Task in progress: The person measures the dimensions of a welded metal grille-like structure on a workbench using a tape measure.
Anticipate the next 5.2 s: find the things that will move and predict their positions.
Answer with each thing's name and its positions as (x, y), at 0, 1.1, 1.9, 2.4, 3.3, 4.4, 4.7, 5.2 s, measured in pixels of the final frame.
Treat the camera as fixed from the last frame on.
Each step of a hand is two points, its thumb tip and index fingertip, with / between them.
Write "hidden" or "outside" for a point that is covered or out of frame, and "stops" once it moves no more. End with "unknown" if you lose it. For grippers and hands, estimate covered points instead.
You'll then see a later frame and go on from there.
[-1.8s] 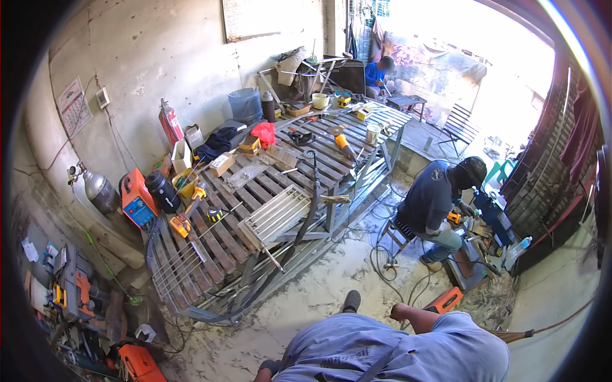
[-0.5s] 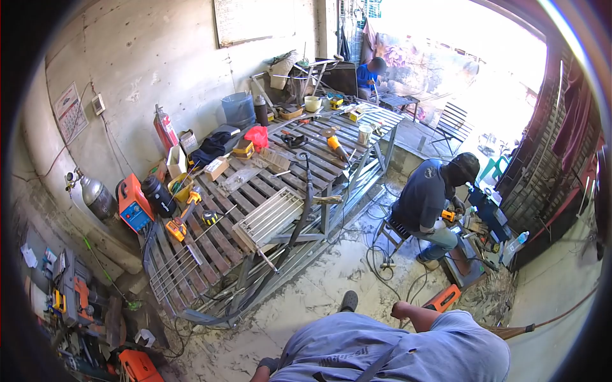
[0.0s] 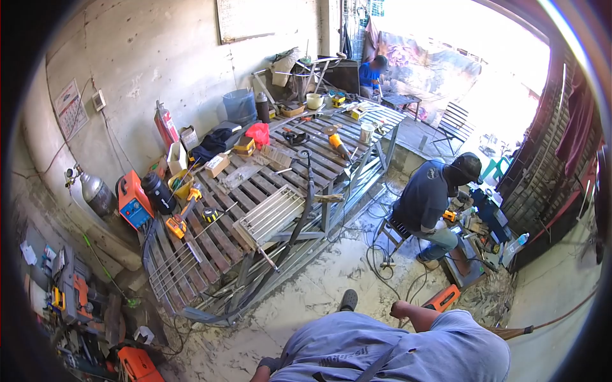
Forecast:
right hand: (394, 317)/(396, 317) (396, 288)/(398, 290) (395, 251)/(396, 253) (383, 236)/(384, 237) (376, 236)/(377, 236) (318, 167)/(319, 165) stops

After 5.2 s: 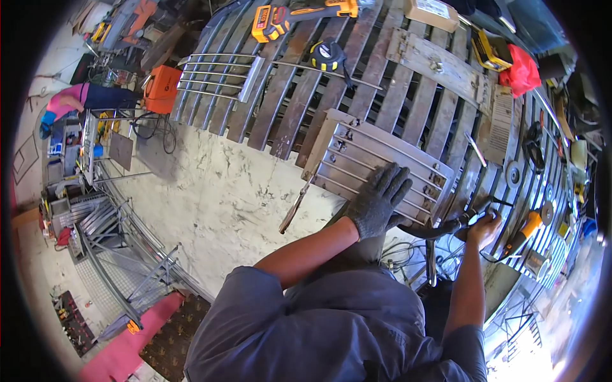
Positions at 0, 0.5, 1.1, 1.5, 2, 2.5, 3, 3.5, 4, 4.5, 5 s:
left hand: (405, 216)/(408, 179) (384, 207)/(381, 176) (404, 197)/(406, 166) (441, 80)/(436, 72) (441, 72)/(432, 67) (436, 72)/(428, 79) (398, 218)/(393, 211) (408, 225)/(410, 221) (423, 211)/(427, 206) stops
right hand: (491, 214)/(495, 210) (491, 216)/(496, 211) (490, 215)/(494, 211) (490, 215)/(494, 212) (491, 215)/(495, 211) (491, 215)/(495, 211) (488, 219)/(494, 215) (480, 228)/(484, 224) (484, 220)/(487, 216) stops

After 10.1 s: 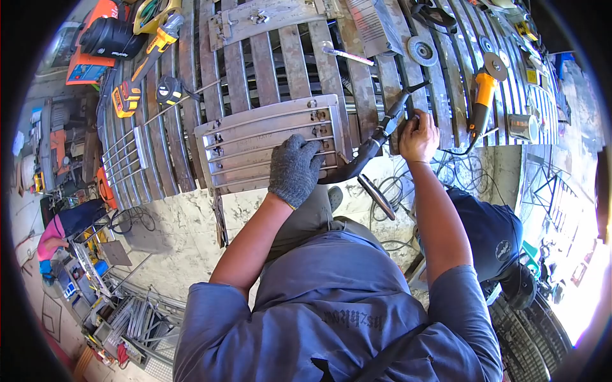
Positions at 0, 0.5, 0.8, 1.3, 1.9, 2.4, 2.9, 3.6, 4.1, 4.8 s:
small bent metal piece: hidden hidden hidden hidden hidden hidden (387, 345) outside outside outside
left hand: (319, 159)/(316, 146) (319, 159)/(317, 148) (319, 158)/(318, 149) (320, 158)/(319, 149) (299, 148)/(298, 140) (319, 143)/(316, 141) (363, 342)/(369, 322) outside outside outside
right hand: (414, 119)/(414, 111) (414, 119)/(414, 110) (414, 119)/(414, 110) (413, 119)/(414, 111) (414, 119)/(415, 111) (430, 124)/(437, 117) (383, 355)/(414, 349) outside outside outside

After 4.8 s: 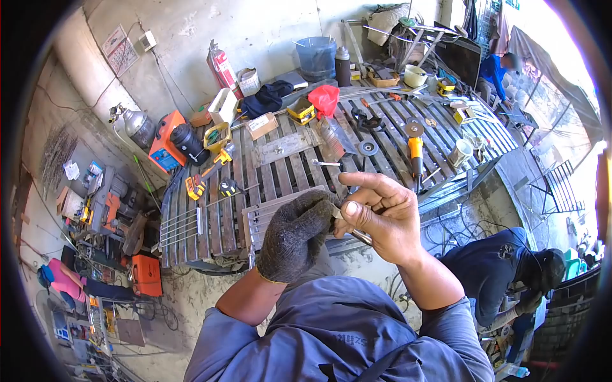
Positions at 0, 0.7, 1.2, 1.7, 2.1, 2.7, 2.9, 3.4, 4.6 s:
small bent metal piece: (338, 214) (336, 221) (334, 215) (309, 215) (316, 204) hidden hidden hidden hidden
left hand: (324, 202)/(335, 204) (322, 209)/(334, 202) (319, 208)/(333, 202) (303, 211)/(308, 210) (299, 221)/(294, 215) (307, 218)/(305, 211) (311, 217)/(309, 208) (315, 216)/(312, 211) (316, 216)/(315, 211)
right hand: (345, 208)/(338, 177) (353, 223)/(347, 208) (341, 220)/(340, 210) (312, 214)/(310, 212) (320, 202)/(318, 200) (321, 211)/(317, 209) (321, 212)/(318, 211) (354, 179)/(355, 177) (367, 181)/(367, 179)

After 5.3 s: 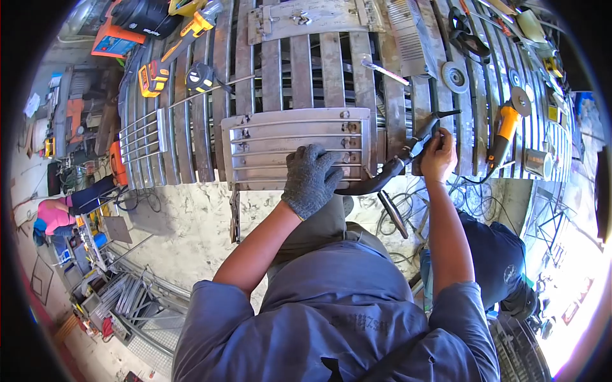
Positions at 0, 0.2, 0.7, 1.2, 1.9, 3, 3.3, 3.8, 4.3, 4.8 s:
left hand: (340, 172)/(339, 156) (346, 173)/(345, 160) (348, 173)/(345, 158) (348, 173)/(345, 157) (347, 173)/(344, 158) (341, 172)/(345, 164) (350, 166)/(350, 163) (348, 162)/(347, 158) (348, 162)/(345, 157) (340, 156)/(336, 150)

